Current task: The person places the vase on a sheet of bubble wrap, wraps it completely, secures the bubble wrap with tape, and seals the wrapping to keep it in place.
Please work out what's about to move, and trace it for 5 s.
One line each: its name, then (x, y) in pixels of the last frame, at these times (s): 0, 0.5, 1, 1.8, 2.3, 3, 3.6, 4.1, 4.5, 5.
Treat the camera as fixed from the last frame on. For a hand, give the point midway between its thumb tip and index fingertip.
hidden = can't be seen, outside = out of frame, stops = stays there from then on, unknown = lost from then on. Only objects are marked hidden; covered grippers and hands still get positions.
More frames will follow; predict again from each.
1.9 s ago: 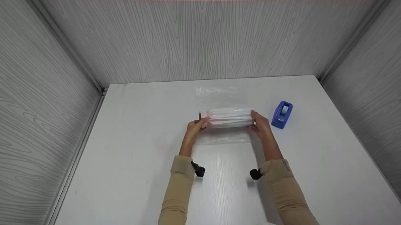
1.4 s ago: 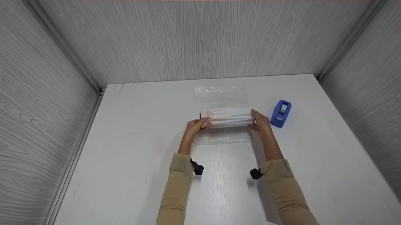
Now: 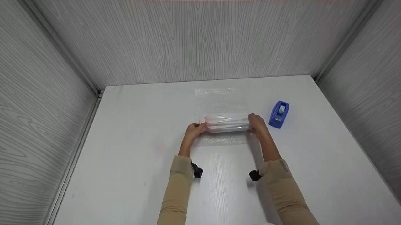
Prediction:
left hand: (200, 121) (199, 116) (221, 115) (220, 114) (222, 115) (222, 117) (222, 116) (222, 116) (223, 118) (227, 122)
right hand: (248, 113) (247, 110) (246, 109) (228, 133) (231, 124) (230, 118) (228, 113) (227, 115) stops

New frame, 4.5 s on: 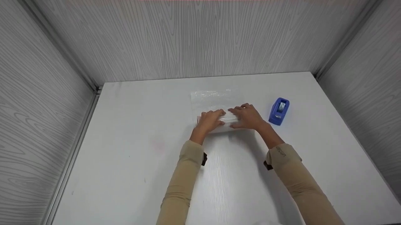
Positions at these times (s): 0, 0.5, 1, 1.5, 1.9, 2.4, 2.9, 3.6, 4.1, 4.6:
clear bubble wrap sheet: (220, 111) (220, 112) (220, 111) (220, 111) (221, 110) (220, 110) (221, 110) (221, 119) stops

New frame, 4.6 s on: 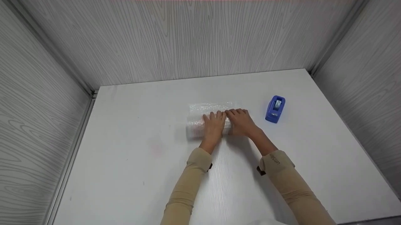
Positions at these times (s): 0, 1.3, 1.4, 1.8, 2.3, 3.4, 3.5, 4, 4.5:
left hand: (217, 116) (219, 118) (219, 118) (220, 118) (221, 120) (221, 121) (220, 121) (214, 120) (215, 124)
right hand: (222, 120) (242, 102) (245, 104) (246, 113) (249, 113) (226, 123) stops

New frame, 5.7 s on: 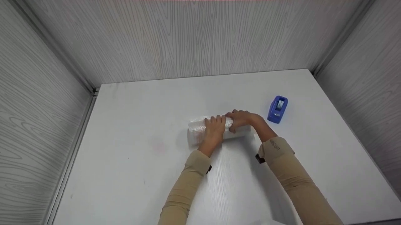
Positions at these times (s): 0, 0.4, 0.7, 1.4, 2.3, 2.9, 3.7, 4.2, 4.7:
left hand: (219, 123) (219, 124) (220, 122) (217, 118) (217, 115) (217, 121) (218, 118) (218, 119) (216, 112)

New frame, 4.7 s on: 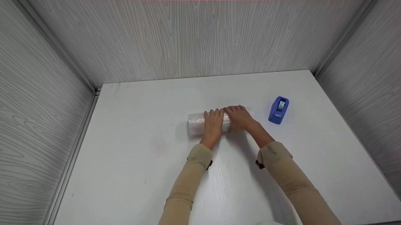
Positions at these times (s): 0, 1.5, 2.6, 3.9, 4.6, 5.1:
left hand: (217, 113) (219, 122) (218, 113) (220, 121) stops

